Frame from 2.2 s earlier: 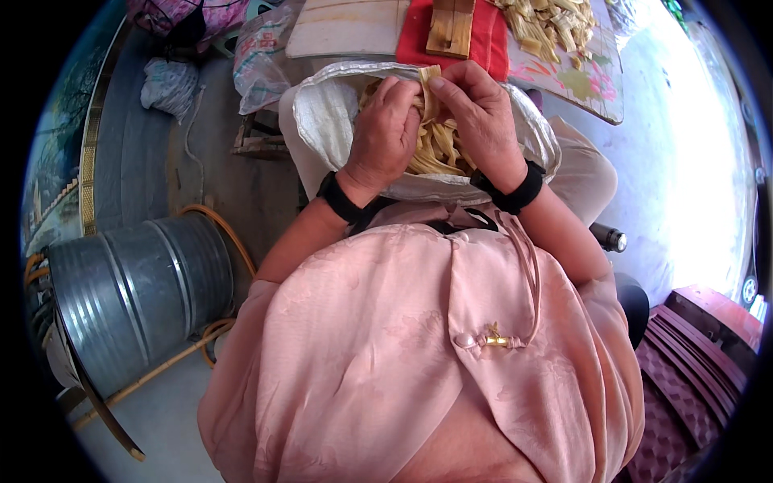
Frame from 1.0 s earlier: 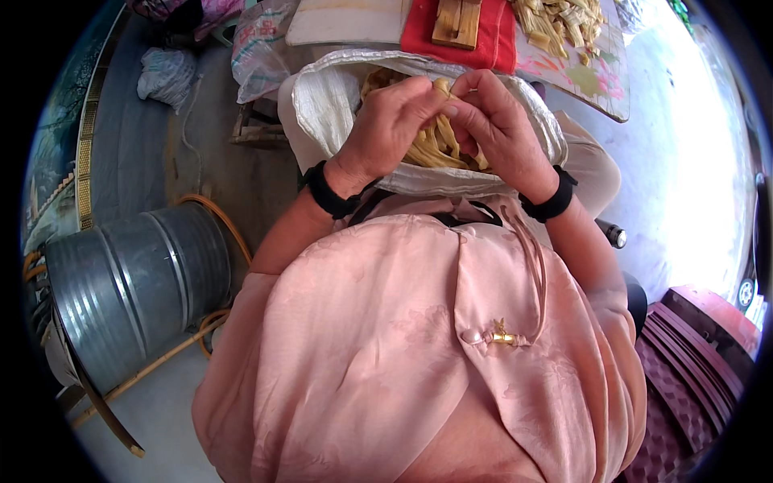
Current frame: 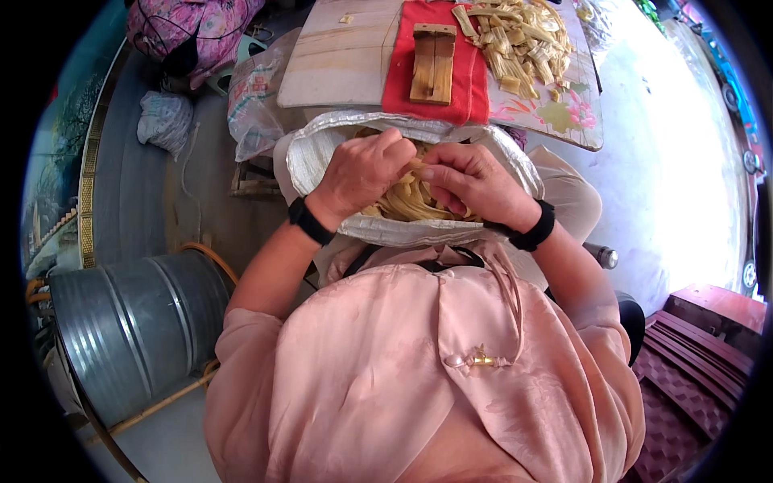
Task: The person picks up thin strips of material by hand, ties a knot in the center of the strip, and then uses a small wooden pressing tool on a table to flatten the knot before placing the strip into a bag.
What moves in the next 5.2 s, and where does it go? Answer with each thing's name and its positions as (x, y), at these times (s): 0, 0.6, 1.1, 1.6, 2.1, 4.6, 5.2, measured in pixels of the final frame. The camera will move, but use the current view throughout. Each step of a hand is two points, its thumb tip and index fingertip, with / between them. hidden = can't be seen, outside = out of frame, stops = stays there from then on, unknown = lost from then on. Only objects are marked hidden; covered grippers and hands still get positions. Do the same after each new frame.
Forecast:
pale yellow tofu skin strip: (418, 165) (432, 85) (428, 74) (414, 176) hidden hidden hidden
long pale yellow tofu skin strip: hidden hidden hidden hidden hidden (454, 135) (572, 129)
left hand: (407, 161)/(404, 155) (421, 83)/(421, 83) (413, 77)/(409, 75) (408, 186)/(414, 175) (404, 221)/(411, 211) (413, 149)/(408, 130) (461, 172)/(445, 133)
right hand: (424, 170)/(426, 183) (452, 81)/(452, 93) (446, 79)/(446, 80) (515, 53)/(513, 53) (434, 184)/(445, 183) (520, 91)/(503, 98) unknown

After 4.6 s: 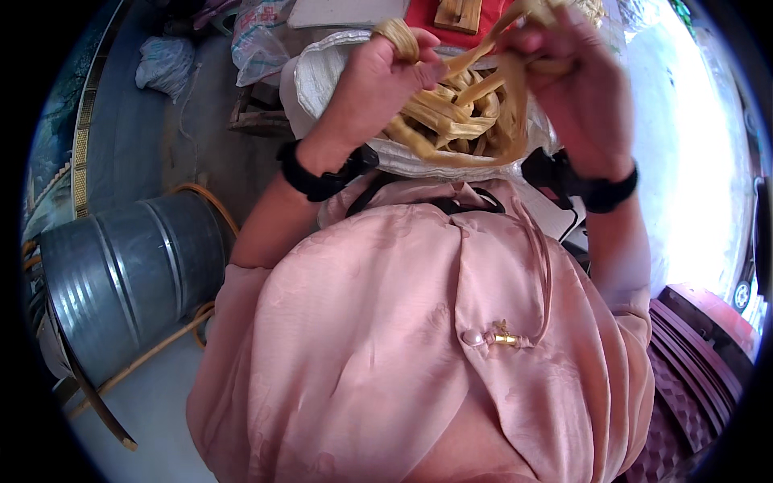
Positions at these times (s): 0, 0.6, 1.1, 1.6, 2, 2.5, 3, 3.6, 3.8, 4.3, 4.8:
long pale yellow tofu skin strip: (489, 48) (611, 72) (612, 169) (429, 129) (452, 115) (469, 52) (461, 62) (454, 43) (466, 44) (445, 41) (455, 34)
left hand: (441, 60)/(436, 43) (488, 97)/(476, 53) (493, 103)/(499, 100) (417, 139)/(420, 116) (442, 134)/(441, 128) (445, 105)/(446, 97) (446, 30)/(451, 41) (444, 61)/(461, 66) (444, 65)/(458, 58) (438, 44)/(453, 33) (449, 40)/(454, 34)

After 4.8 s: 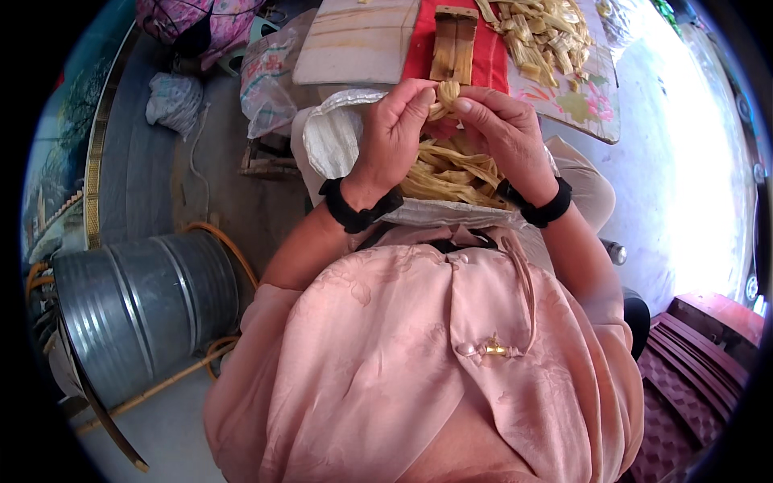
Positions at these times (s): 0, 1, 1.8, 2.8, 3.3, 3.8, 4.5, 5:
long pale yellow tofu skin strip: (446, 97) (431, 114) (457, 65) (437, 113) (434, 102) (445, 112) (450, 96) (436, 128)
left hand: (441, 102)/(444, 95) (420, 106)/(424, 98) (435, 59)/(428, 54) (415, 116)/(437, 96) (431, 104)/(440, 100) (443, 112)/(441, 122) (424, 102)/(418, 110) (421, 122)/(426, 110)
right hand: (462, 105)/(448, 103) (442, 123)/(446, 137) (470, 60)/(473, 67) (447, 100)/(438, 108) (449, 115)/(448, 107) (459, 105)/(461, 107) (488, 85)/(485, 97) (441, 135)/(443, 146)

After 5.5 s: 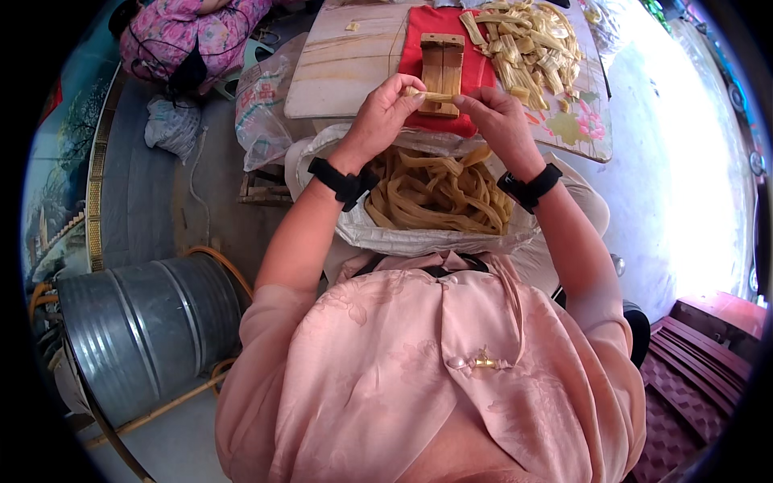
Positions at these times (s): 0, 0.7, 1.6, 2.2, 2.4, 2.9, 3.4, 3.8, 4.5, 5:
long pale yellow tofu skin strip: (440, 98) (441, 106) (416, 158) (433, 141) (443, 151) (431, 179) (423, 127) (440, 85) (399, 172) (426, 166)
left hand: (420, 96)/(422, 94) (423, 151)/(423, 140) (412, 157)/(420, 141) (429, 151)/(430, 142) (425, 149)/(423, 145) (426, 179)/(433, 163) (414, 121)/(415, 115) (420, 83)/(422, 81) (424, 179)/(446, 181) (425, 176)/(440, 174)
right hand: (459, 99)/(464, 113) (450, 120)/(453, 112) (422, 170)/(433, 169) (446, 152)/(438, 152) (475, 122)/(464, 138) (437, 169)/(443, 177) (437, 140)/(439, 147) (458, 86)/(463, 100) (418, 182)/(416, 168) (428, 162)/(428, 154)

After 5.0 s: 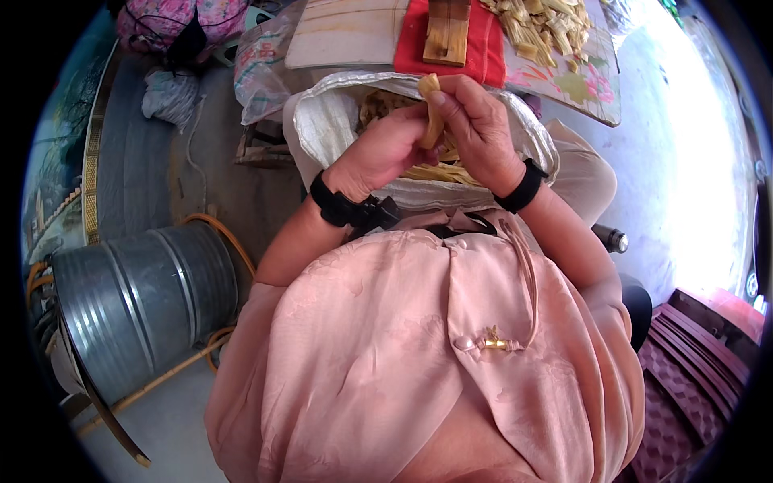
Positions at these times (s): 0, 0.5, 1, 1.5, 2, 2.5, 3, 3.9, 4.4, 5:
long pale yellow tofu skin strip: (431, 109) (427, 92) (435, 107) (465, 96) (440, 125) (439, 60) (453, 41) (421, 101) (434, 119) (433, 115)
left hand: (430, 120)/(445, 120) (423, 93)/(434, 82) (425, 95)/(431, 92) (433, 99)/(434, 92) (418, 129)/(441, 109) (423, 61)/(429, 57) (432, 39)/(426, 41) (434, 126)/(441, 126) (417, 107)/(428, 98) (423, 104)/(432, 82)
right hand: (434, 102)/(434, 95) (436, 105)/(439, 103) (447, 112)/(437, 114) (500, 63)/(491, 82) (442, 130)/(445, 135) (459, 65)/(461, 74) (464, 39)/(469, 49) (431, 118)/(426, 104) (448, 92)/(441, 102) (445, 94)/(439, 104)

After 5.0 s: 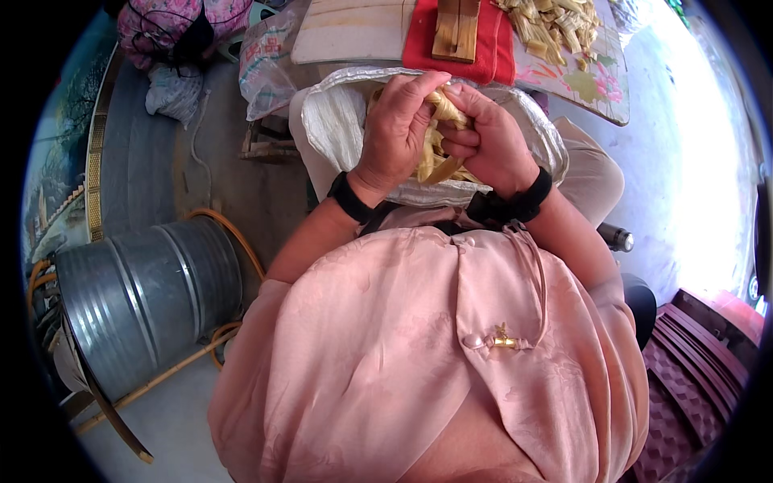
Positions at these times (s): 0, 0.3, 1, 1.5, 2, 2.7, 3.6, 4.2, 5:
long pale yellow tofu skin strip: (443, 111) (432, 102) (452, 99) (468, 101) (445, 114) (456, 38) (429, 81) (440, 103) (435, 111)
left hand: (433, 100)/(443, 79) (418, 104)/(429, 93) (440, 97)/(442, 93) (447, 99)/(447, 97) (432, 121)/(439, 109) (439, 35)/(442, 38) (446, 113)/(456, 124) (419, 105)/(436, 90) (425, 98)/(429, 95)
right hand: (456, 90)/(450, 100) (441, 109)/(447, 115) (456, 111)/(461, 108) (498, 80)/(492, 95) (454, 110)/(458, 123) (478, 41)/(478, 58) (448, 97)/(446, 85) (449, 85)/(442, 96) (449, 109)/(434, 117)

